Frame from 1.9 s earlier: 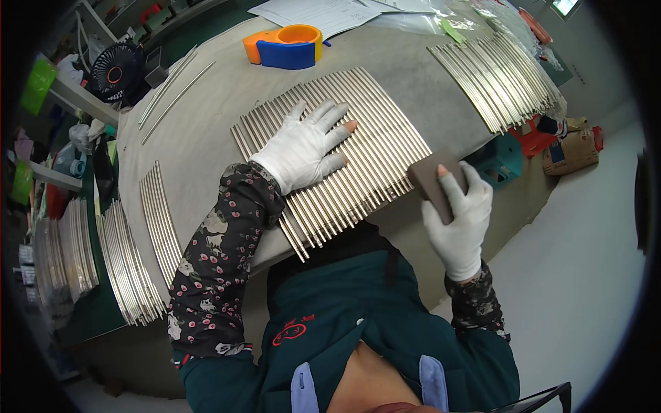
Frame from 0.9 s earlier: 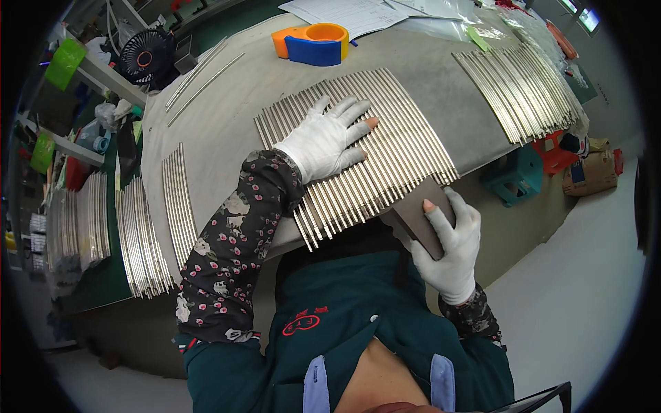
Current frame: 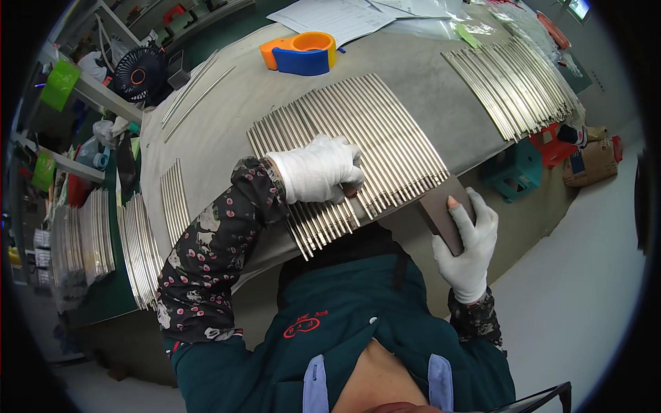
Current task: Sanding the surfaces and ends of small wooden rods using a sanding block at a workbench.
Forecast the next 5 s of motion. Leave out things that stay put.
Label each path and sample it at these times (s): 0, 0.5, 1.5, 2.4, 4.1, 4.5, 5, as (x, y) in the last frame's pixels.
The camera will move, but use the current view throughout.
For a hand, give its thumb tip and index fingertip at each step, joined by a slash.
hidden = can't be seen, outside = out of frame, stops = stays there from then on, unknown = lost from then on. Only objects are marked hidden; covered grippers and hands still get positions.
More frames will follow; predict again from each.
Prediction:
brown sanding block: (446, 212) (499, 204) (506, 159) (494, 155) (470, 122) stops
single shiny rod: (333, 165) (417, 116) (429, 121) stops
left hand: (333, 200)/(349, 190) (427, 156)/(432, 149) (443, 160)/(444, 153) (442, 163)/(441, 156) unknown
right hand: (440, 237)/(453, 200) (478, 226)/(501, 196) (490, 185)/(500, 156) (486, 175)/(497, 148) (459, 172)/(461, 173) (463, 173)/(464, 172) (490, 173)/(492, 173)

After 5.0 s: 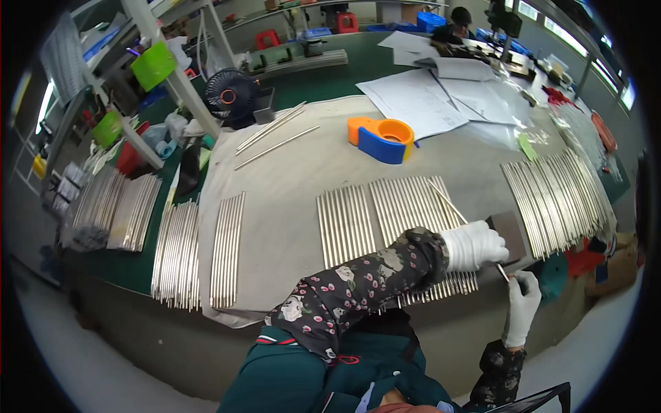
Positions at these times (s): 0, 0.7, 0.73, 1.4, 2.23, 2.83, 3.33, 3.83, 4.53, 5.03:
single shiny rod: (470, 227) (326, 209) (327, 209) (329, 214) (328, 200) (283, 146) stops
batch of shiny rods: (393, 227) (393, 227) (393, 227) (393, 227) (393, 227) (393, 227) (390, 242) (378, 243) (360, 243) (335, 246)
left hand: (487, 263)/(491, 259) (363, 204)/(360, 198) (364, 205)/(362, 198) (368, 215)/(366, 209) (362, 192)/(362, 185) (300, 140)/(304, 129) (364, 296)/(392, 253) (329, 313)/(346, 263) (341, 333)/(356, 289) (292, 328)/(290, 283)
right hand: (511, 281)/(513, 281) (429, 367)/(425, 378) (425, 378)/(425, 386) (422, 404)/(411, 396) (448, 362)/(457, 352) (494, 305)/(497, 290) (425, 271)/(439, 227) (364, 305)/(372, 251) (386, 286)/(392, 232) (305, 306)/(308, 255)

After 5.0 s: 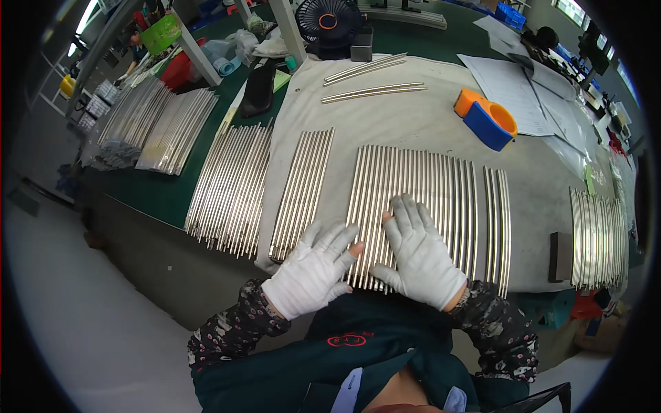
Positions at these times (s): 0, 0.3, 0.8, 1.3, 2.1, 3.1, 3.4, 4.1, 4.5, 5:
brown sanding block: (561, 256) (561, 256) (561, 256) (561, 256) (561, 256) (556, 252) (557, 254) (547, 128) (535, 125) (535, 125)
batch of shiny rods: (418, 215) (364, 216) (369, 218) (386, 215) (386, 212) (387, 213) (388, 214) (395, 204) stops
left hand: (348, 292)/(362, 244) (316, 290)/(312, 232) (346, 327)/(353, 283) (351, 310)/(362, 282) (391, 297)/(409, 251) (429, 319)/(456, 278) (431, 320)/(457, 281) (423, 315)/(430, 306) (421, 323)/(424, 316) (418, 337)/(425, 332)
right hand: (373, 273)/(390, 218) (441, 265)/(457, 203) (413, 273)/(439, 214) (435, 295)/(465, 235) (416, 297)/(445, 240) (539, 274)/(565, 253) (539, 274)/(565, 254) (546, 155)/(565, 134) (502, 229)/(517, 201) (505, 221)/(518, 195)

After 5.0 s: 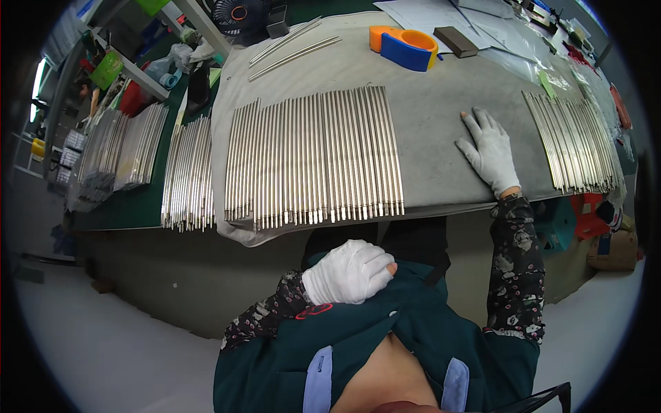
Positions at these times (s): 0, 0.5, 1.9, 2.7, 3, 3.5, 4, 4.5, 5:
batch of shiny rods: hidden hidden (538, 146) (447, 155) (455, 156) (457, 152) (457, 155) (453, 154) (459, 155)
left hand: (387, 273)/(392, 266) (387, 258)/(387, 252) (439, 158)/(451, 152) (433, 200)/(458, 154) (454, 204)/(474, 159) (435, 217)/(466, 169) (467, 217)/(488, 172) (437, 224)/(470, 176) (437, 220)/(467, 174)
right hand: (458, 142)/(466, 114) (465, 142)/(472, 114) (534, 132)/(551, 152) (467, 168)/(483, 153) (495, 164)/(506, 142) (481, 180)/(497, 140) (498, 174)/(509, 140) (498, 169)/(513, 140) (515, 161)/(533, 143)

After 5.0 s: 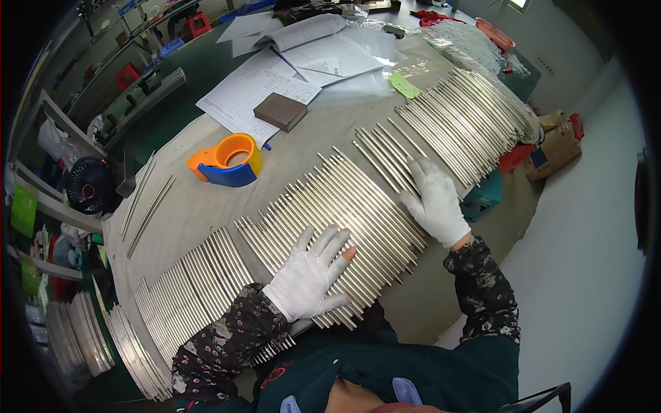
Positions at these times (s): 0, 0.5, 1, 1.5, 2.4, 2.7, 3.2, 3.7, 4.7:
batch of shiny rods: (336, 232) (335, 230) (357, 233) (362, 231) (348, 231) (344, 235) (339, 236) (347, 234) (351, 231)
left hand: (345, 304)/(351, 248) (344, 304)/(356, 249) (346, 147)/(340, 121) (360, 157)/(363, 129) (304, 186)/(309, 157) (267, 191)/(276, 164) (246, 212)/(254, 178) (277, 237)/(271, 190) (283, 238)/(276, 190)
right hand: (398, 196)/(411, 163) (401, 179)/(406, 170) (462, 231)/(463, 204) (478, 243)/(465, 210) (400, 297)/(395, 305) (383, 323)/(385, 326) (357, 348)/(353, 342) (334, 355)/(326, 333) (355, 356)/(355, 346)

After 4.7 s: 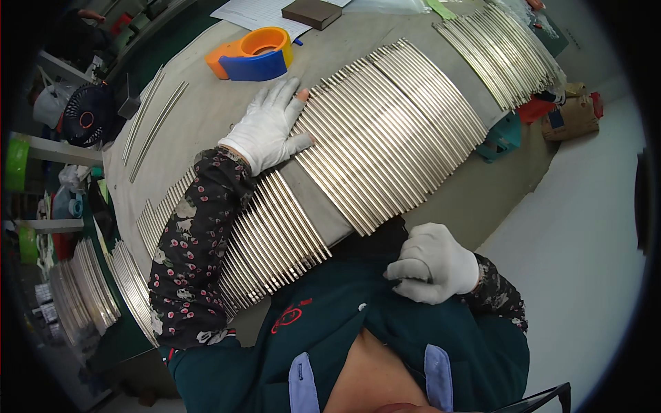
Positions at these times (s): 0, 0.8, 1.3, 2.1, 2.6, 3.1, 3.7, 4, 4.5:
brown sanding block: (312, 12) (312, 12) (312, 12) (312, 12) (312, 12) (312, 12) (335, 2) (491, 89) (498, 111)
batch of shiny rods: (386, 136) (389, 137) (388, 135) (381, 131) (383, 131) (369, 128) (359, 145) (376, 132) (382, 130)
left hand: (311, 140)/(304, 90) (301, 144)/(303, 90) (299, 146)/(296, 92) (430, 139)/(437, 98) (442, 139)/(446, 97) (450, 143)/(447, 107) (441, 147)/(430, 130) (445, 135)/(448, 98) (442, 134)/(445, 96)
right hand: (392, 274)/(393, 262) (409, 218)/(407, 217) (429, 196)/(429, 199) (477, 165)/(470, 167) (485, 158)/(478, 159) (443, 62)/(438, 54) (349, 26)/outside (483, 111)/(493, 80) (489, 132)/(499, 105)

